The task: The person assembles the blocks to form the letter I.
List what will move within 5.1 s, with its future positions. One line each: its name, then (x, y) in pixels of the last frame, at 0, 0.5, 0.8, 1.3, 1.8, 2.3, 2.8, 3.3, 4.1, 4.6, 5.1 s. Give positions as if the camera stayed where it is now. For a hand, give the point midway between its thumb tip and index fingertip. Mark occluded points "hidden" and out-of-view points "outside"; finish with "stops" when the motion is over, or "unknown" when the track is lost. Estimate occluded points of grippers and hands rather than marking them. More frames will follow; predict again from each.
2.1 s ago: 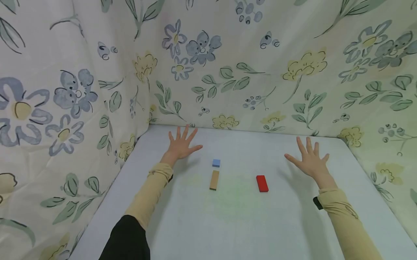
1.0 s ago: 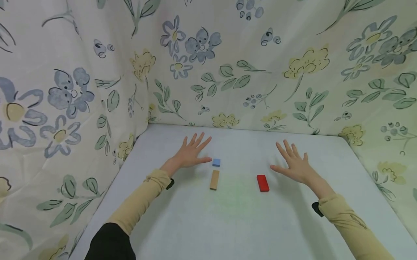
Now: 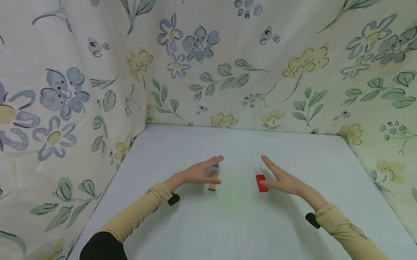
red rectangular block: (261, 183) (261, 183) (261, 183) (262, 183) (262, 184) (262, 184) (262, 184) (261, 180) (258, 172) (256, 168) (251, 166)
left hand: (222, 170) (217, 177) (216, 179) (214, 181) stops
right hand: (262, 170) (261, 178) (261, 181) (262, 183) (263, 185) (264, 186) (264, 185) (263, 182) (260, 174) (258, 170) (254, 167)

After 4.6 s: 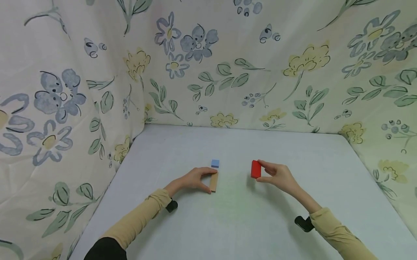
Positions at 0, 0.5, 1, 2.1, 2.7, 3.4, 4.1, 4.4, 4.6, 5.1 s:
red rectangular block: (256, 169) (252, 167) (247, 170) (240, 178) (239, 182) stops
right hand: (259, 171) (254, 168) (250, 171) (242, 180) (240, 184) (240, 186) stops

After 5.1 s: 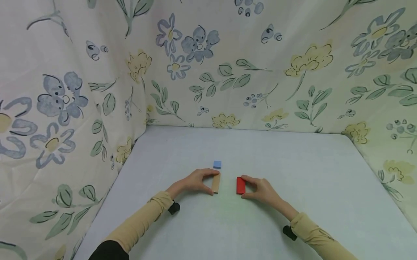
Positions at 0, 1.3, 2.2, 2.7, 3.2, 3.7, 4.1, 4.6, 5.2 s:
long natural wood block: (216, 183) (216, 183) (217, 184) (217, 184) (222, 184) (228, 178) (231, 175) (232, 171) (233, 167)
left hand: (216, 184) (216, 184) (217, 185) (217, 185) (222, 185) (228, 179) (231, 176) (232, 172) (233, 168)

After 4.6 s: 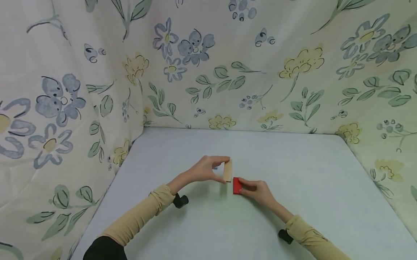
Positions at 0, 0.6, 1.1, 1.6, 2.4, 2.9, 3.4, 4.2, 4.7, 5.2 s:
long natural wood block: (228, 170) (229, 167) (232, 167) (234, 167) (236, 163) (237, 163) (237, 165) (236, 168) stops
left hand: (228, 171) (229, 168) (232, 168) (234, 168) (236, 163) (237, 164) (238, 166) (236, 167) stops

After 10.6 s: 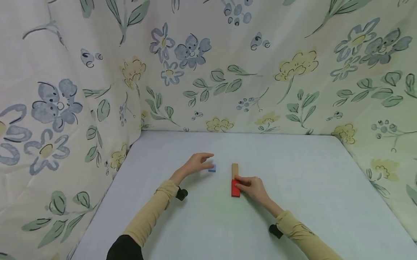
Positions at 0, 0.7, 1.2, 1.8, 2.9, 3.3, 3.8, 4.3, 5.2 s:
small blue block: (212, 169) (212, 169) (212, 168) (212, 168) (212, 168) (213, 169) (213, 168) (218, 163) (231, 152)
left hand: (213, 161) (211, 168) (210, 169) (210, 168) (210, 169) (211, 169) (211, 168) (217, 163) (229, 153)

